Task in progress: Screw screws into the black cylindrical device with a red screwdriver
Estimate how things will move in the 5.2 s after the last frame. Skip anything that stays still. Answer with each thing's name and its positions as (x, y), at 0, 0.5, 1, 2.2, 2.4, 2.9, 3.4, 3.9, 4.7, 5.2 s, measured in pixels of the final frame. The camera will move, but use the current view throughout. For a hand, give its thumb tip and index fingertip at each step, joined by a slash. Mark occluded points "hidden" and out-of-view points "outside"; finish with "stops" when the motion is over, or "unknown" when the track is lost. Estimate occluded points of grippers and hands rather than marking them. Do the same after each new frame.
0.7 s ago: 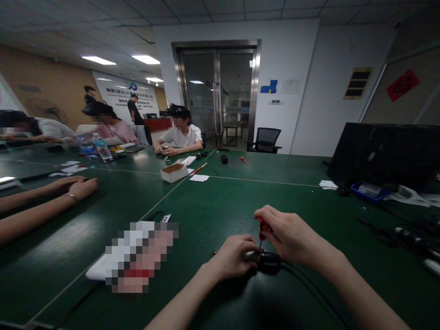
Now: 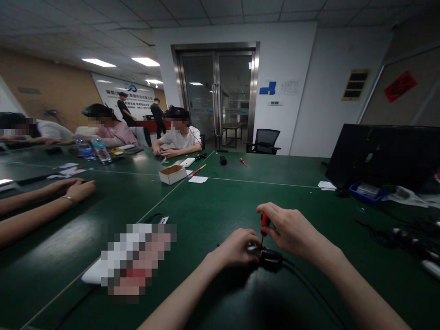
left hand: (257, 263)/(262, 257) (254, 263)/(259, 259) (255, 263)/(258, 258) (257, 260)/(259, 255) (257, 260)/(260, 255) (258, 257)/(260, 255) (257, 253)/(260, 255) stops
right hand: (267, 227)/(255, 214) (263, 228)/(255, 214) (255, 227)/(261, 222) (259, 221)/(258, 214) (258, 227)/(254, 223) (256, 218)/(265, 216) (251, 212)/(262, 218) (256, 217)/(262, 215) (255, 218)/(264, 217) (255, 218)/(261, 216)

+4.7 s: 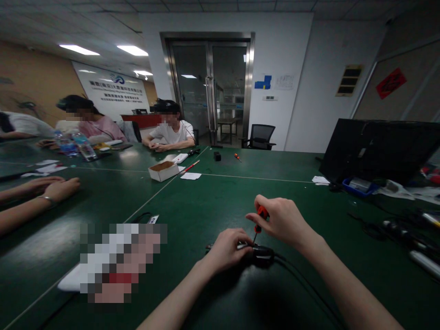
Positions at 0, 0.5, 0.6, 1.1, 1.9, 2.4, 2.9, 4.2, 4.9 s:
right hand: (249, 216)/(259, 214) (248, 216)/(255, 214) (250, 213)/(257, 213) (248, 225)/(254, 222) (253, 219)/(254, 216) (252, 214)/(249, 215) (245, 219)/(253, 215) (250, 218)/(253, 214) (249, 210)/(248, 210)

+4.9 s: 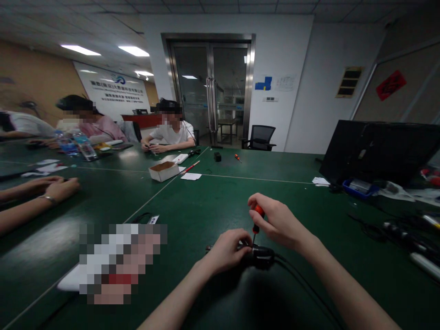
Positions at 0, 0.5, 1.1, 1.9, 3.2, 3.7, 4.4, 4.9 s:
red-handled screwdriver: (257, 222) (257, 221) (260, 222) (261, 222) (259, 220) (268, 209) (265, 237) (264, 234)
right hand: (249, 211)/(248, 211) (259, 223)/(253, 216) (248, 219)/(257, 214) (249, 217)/(258, 213) (260, 220)/(259, 212) (267, 213)/(260, 212) (254, 243)/(251, 245) (254, 237)/(250, 239)

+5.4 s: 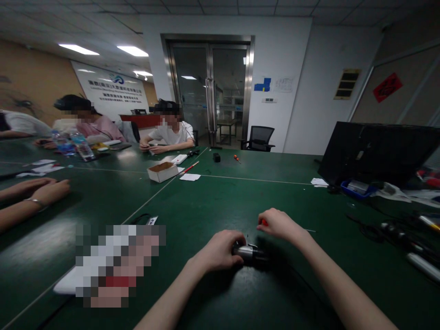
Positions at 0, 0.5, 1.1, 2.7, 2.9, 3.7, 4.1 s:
red-handled screwdriver: (274, 225) (314, 282) outside (268, 250) (270, 250) (341, 255) outside
black and silver cylindrical device with cable: (242, 251) (271, 270) (393, 262) (398, 257) stops
left hand: (241, 264)/(245, 249) (258, 267)/(261, 245) (244, 238)/(250, 225) (259, 240)/(252, 242) (259, 241)/(252, 245) (254, 239)/(252, 243) (253, 251)/(255, 254)
right hand: (258, 229)/(258, 229) (292, 285)/(286, 269) (403, 275)/(406, 278) (255, 241)/(254, 243) (255, 239)/(255, 243) (327, 243)/(316, 241) (417, 265)/(417, 270)

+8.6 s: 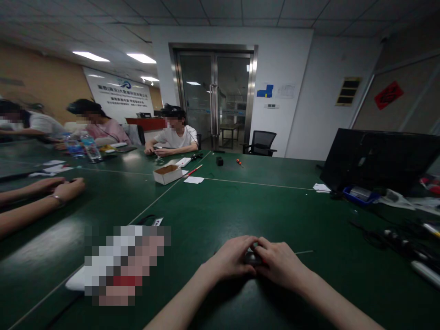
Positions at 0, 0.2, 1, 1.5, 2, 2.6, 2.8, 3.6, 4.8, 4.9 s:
red-handled screwdriver: (269, 258) (275, 263) (305, 265) (266, 216) (250, 214) (255, 223) (254, 224) (254, 228) stops
black and silver cylindrical device with cable: (252, 258) (251, 258) (246, 256) (243, 257) stops
left hand: (253, 278)/(260, 247) (254, 276)/(259, 248) (255, 262)/(256, 252) (252, 261)/(255, 254) (251, 260)/(252, 255) (251, 262)/(254, 259) stops
right hand: (259, 268)/(252, 254) (269, 274)/(257, 254) (290, 262)/(288, 267) (261, 220)/(258, 213) (243, 219)/(247, 208) (251, 226)/(252, 217) (250, 228)/(250, 219) (249, 232)/(249, 224) (257, 230)/(250, 223) (257, 229)/(251, 222)

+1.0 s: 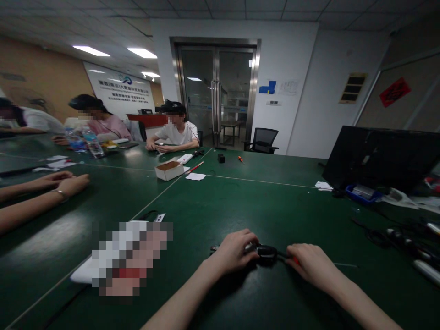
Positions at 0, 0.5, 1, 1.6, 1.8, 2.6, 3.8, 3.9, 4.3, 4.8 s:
red-handled screwdriver: (306, 262) (268, 213) (252, 211) (257, 220) (256, 221) (256, 225) (259, 227) stops
left hand: (257, 259)/(258, 249) (253, 257)/(256, 250) (252, 256)/(253, 252) (252, 259)/(255, 256) stops
right hand: (291, 259)/(289, 264) (263, 217)/(260, 210) (245, 216)/(249, 205) (253, 223)/(254, 214) (252, 225)/(252, 216) (251, 229)/(251, 221) (259, 227)/(252, 220) (259, 226)/(253, 219) (262, 231)/(258, 224) (257, 231)/(259, 225)

